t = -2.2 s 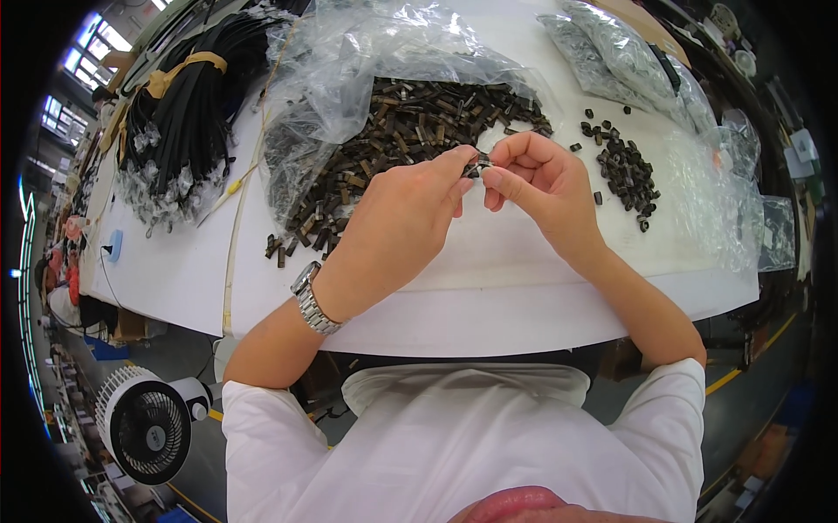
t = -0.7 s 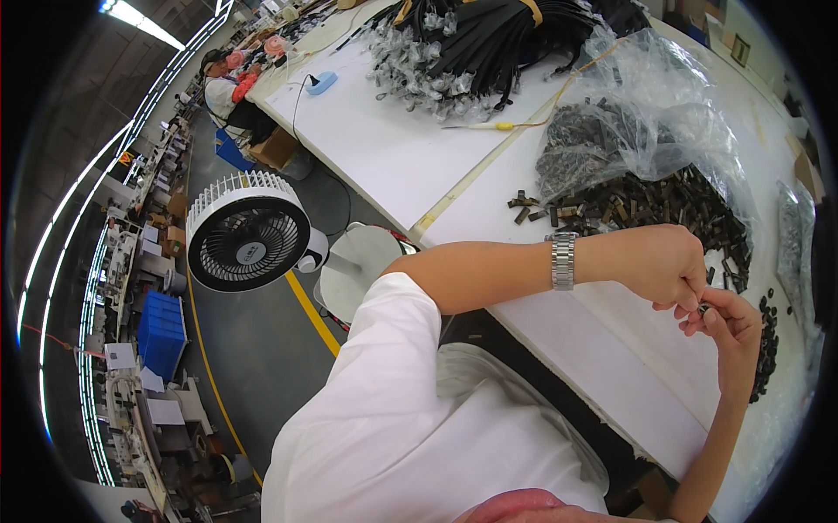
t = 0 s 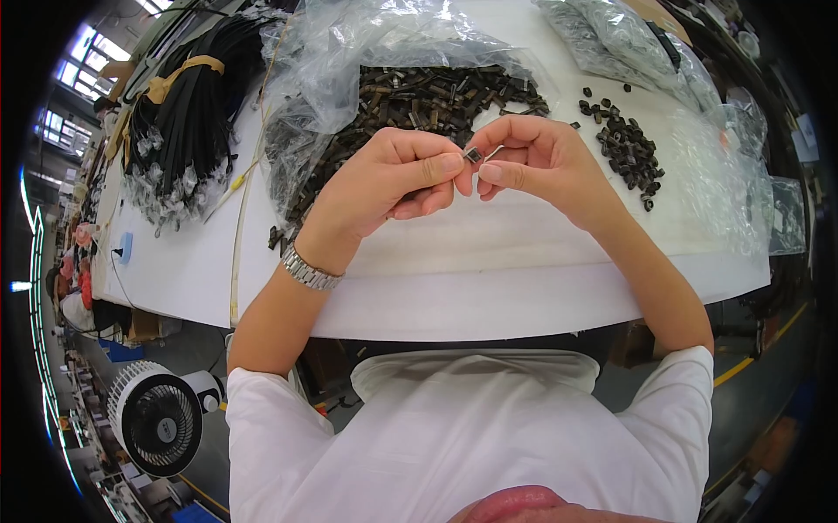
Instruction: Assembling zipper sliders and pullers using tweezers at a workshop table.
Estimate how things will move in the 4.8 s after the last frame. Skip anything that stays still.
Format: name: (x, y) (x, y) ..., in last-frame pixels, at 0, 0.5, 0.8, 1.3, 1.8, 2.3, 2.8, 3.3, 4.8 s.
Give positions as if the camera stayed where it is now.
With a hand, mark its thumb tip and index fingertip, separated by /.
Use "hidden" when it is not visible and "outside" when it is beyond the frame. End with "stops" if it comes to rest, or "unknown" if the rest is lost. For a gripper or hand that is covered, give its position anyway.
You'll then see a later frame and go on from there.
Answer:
metal tweezers with yellow end: (458, 158) (463, 164) (459, 158) (445, 152) (454, 168) (457, 182) (461, 177) hidden (435, 125)
small dark loop piece: (473, 156) (471, 157) (471, 152) (482, 140) (470, 162) (470, 174) (475, 172) hidden hidden
left hand: (464, 156)/(463, 193) (463, 161)/(458, 183) (467, 172)/(464, 183) (449, 165)/(452, 155) (451, 172)/(452, 178) (455, 183)/(445, 190) (464, 179)/(456, 194) (465, 143)/(463, 163) (458, 127)/(453, 131)
right hand: (486, 164)/(473, 153) (484, 164)/(480, 158) (486, 168)/(471, 148) (490, 154)/(484, 131) (487, 170)/(477, 152) (481, 166)/(465, 164) (483, 186)/(475, 166) (612, 289)/(591, 250) (480, 132)/(483, 130)

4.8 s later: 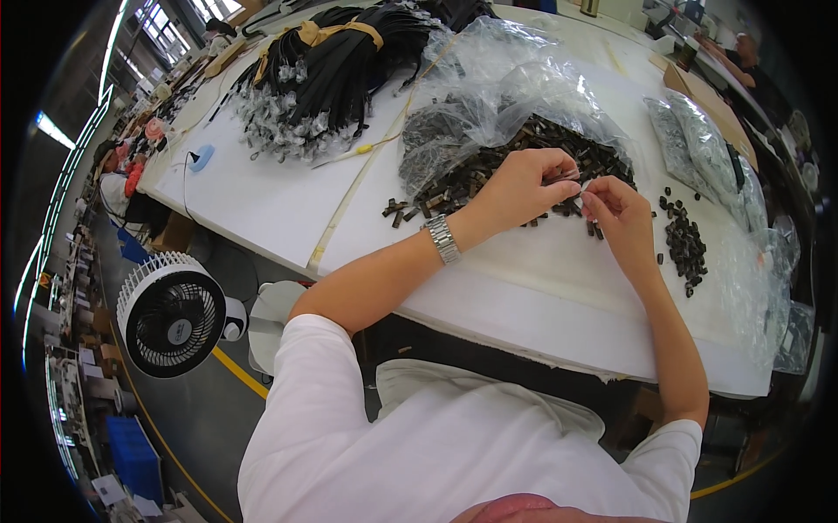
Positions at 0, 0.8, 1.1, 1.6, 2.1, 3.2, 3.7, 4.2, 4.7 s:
metal tweezers with yellow end: (560, 177) (579, 188) (569, 188) (573, 198) (561, 201) (547, 192) (588, 203) (584, 219) (588, 220)
small dark loop piece: (583, 191) (599, 204) (589, 199) (595, 204) (581, 211) (567, 208) (599, 225) hidden hidden
left hand: (578, 185)/(570, 186) (591, 193)/(581, 209) (586, 194)/(579, 212) (585, 206)/(583, 222) (579, 208)/(577, 199) (563, 211)/(557, 213) (580, 209)/(570, 205) (585, 224)/(576, 214) (583, 222)/(573, 215)
right hand: (587, 195)/(589, 195) (606, 208)/(602, 198) (605, 191)/(596, 192) (602, 206)/(589, 203) (589, 208)/(582, 211) (579, 210)/(576, 215) (603, 212)/(594, 206) (609, 205)/(600, 204) (609, 208)/(599, 207)

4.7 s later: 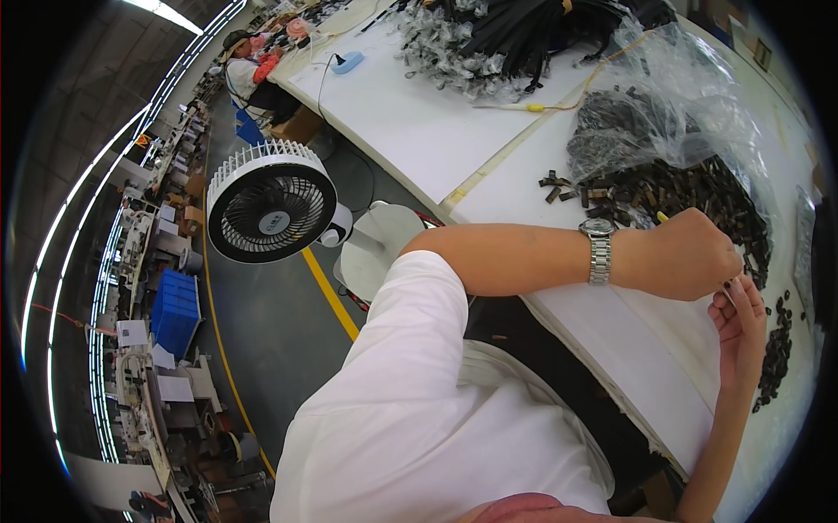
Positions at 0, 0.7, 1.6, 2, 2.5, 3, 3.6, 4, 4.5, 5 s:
metal tweezers with yellow end: (720, 284) (726, 253) (707, 254) (697, 234) (706, 231) (699, 221) (722, 253) (718, 265) hidden hidden
small dark loop piece: hidden (733, 304) (719, 267) (730, 265) (732, 260) (729, 263) (734, 260) (730, 268) stops
left hand: (715, 283)/(711, 271) (730, 292)/(724, 291) (714, 271)/(711, 263) (731, 253)/(735, 255) (724, 257)/(730, 248) (726, 253)/(723, 248) (713, 257)/(727, 245) (706, 268)/(720, 255) (705, 276)/(720, 261) (706, 272)/(712, 269)
right hand: (740, 282)/(732, 274) (741, 291)/(736, 297) (716, 274)/(721, 274) (730, 275)/(738, 267) (741, 273)/(737, 257) (737, 273)/(727, 265) (738, 271)/(733, 267) (726, 276)/(735, 272) (727, 277)/(736, 266) (728, 282)/(735, 265)

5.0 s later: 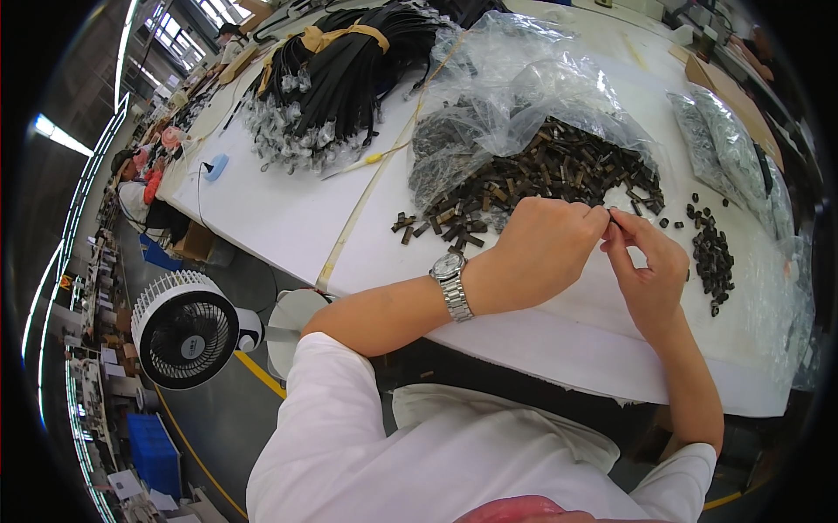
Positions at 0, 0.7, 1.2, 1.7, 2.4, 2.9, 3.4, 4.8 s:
metal tweezers with yellow end: hidden hidden (595, 242) (571, 241) (594, 233) (597, 219) (595, 217) (599, 223)
small dark loop piece: (610, 217) (605, 232) (606, 242) (612, 231) (608, 230) (609, 217) stops
left hand: (586, 233)/(591, 227) (589, 236)/(578, 239) (595, 240)/(580, 261) (599, 224)/(586, 255) (592, 223)/(577, 240) (585, 219)/(595, 215) (597, 216)/(584, 236) (602, 226)/(587, 248)
right hand: (614, 230)/(614, 211) (612, 237)/(603, 231) (617, 234)/(597, 229) (634, 236)/(609, 230) (625, 228)/(607, 223) (627, 214)/(606, 221) (612, 237)/(616, 214) (614, 237)/(606, 217)

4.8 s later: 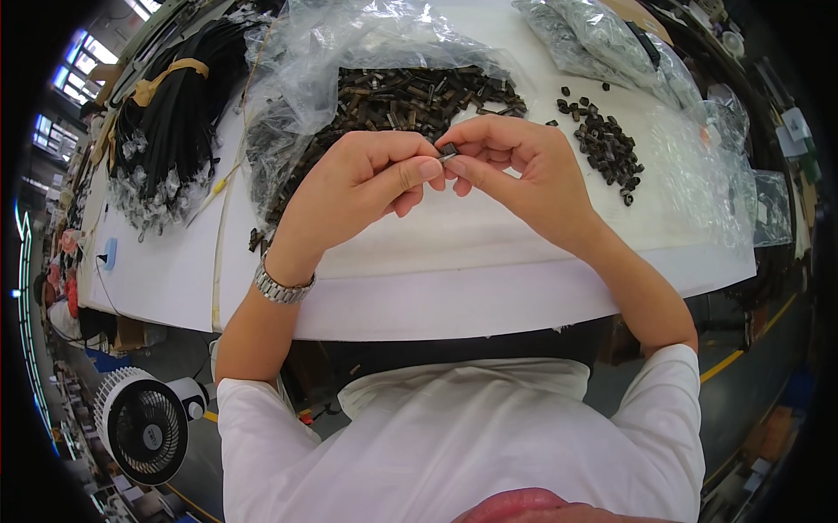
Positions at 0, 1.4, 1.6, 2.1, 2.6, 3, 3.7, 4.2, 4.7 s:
metal tweezers with yellow end: (437, 160) (429, 146) (443, 143) (443, 141) (449, 147) (464, 141) (451, 149) (450, 184) (434, 175)
small dark loop piece: hidden (474, 152) (475, 152) (479, 152) (482, 166) hidden hidden (458, 172) (453, 173)
left hand: (440, 161)/(436, 191) (434, 147)/(435, 169) (459, 154)/(446, 135) (457, 161)/(444, 170) (461, 183)/(457, 189) (460, 163)/(447, 162) (441, 162)/(430, 160) (440, 177)/(439, 172) (440, 175)/(436, 166)
right hand: (460, 167)/(445, 149) (478, 159)/(482, 156) (471, 139)/(464, 147) (492, 133)/(488, 140) (488, 144)/(489, 152) (486, 140)/(482, 150) (479, 147)/(462, 148) (464, 158)/(455, 169) (461, 163)/(455, 168)

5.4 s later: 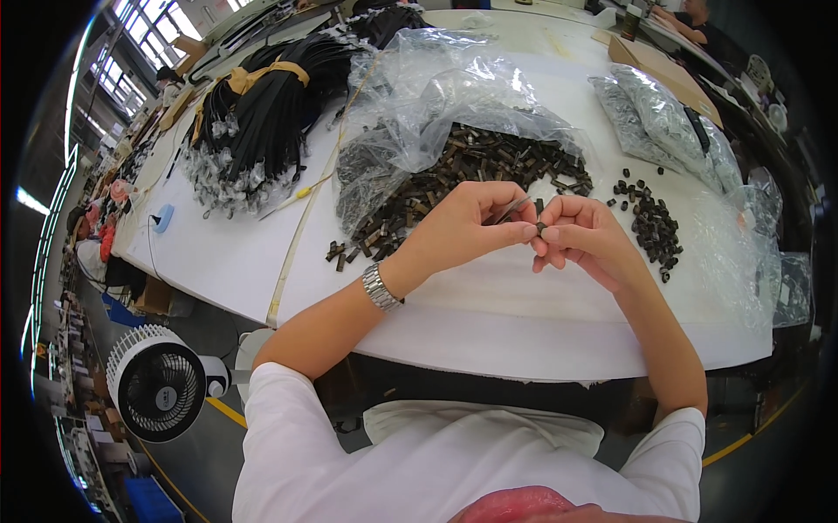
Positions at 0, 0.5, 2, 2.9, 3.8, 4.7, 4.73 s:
metal tweezers with yellow end: (507, 212) (494, 231) (524, 223) (497, 217) (512, 198) (524, 218) (526, 220)
small dark loop piece: (540, 228) (541, 239) (540, 223) (528, 208) (541, 193) (532, 216) (536, 216)
left hand: (533, 230)/(529, 224) (541, 223)/(537, 223) (528, 232)/(516, 227) (515, 211)/(514, 201) (510, 206)/(522, 183) (512, 235)/(512, 231) (515, 236)/(513, 233)
right hand: (551, 226)/(547, 227) (554, 234)/(544, 237) (543, 226)/(547, 224) (543, 206)/(531, 203) (554, 193)/(545, 195) (519, 224)/(529, 214) (525, 224)/(535, 214)

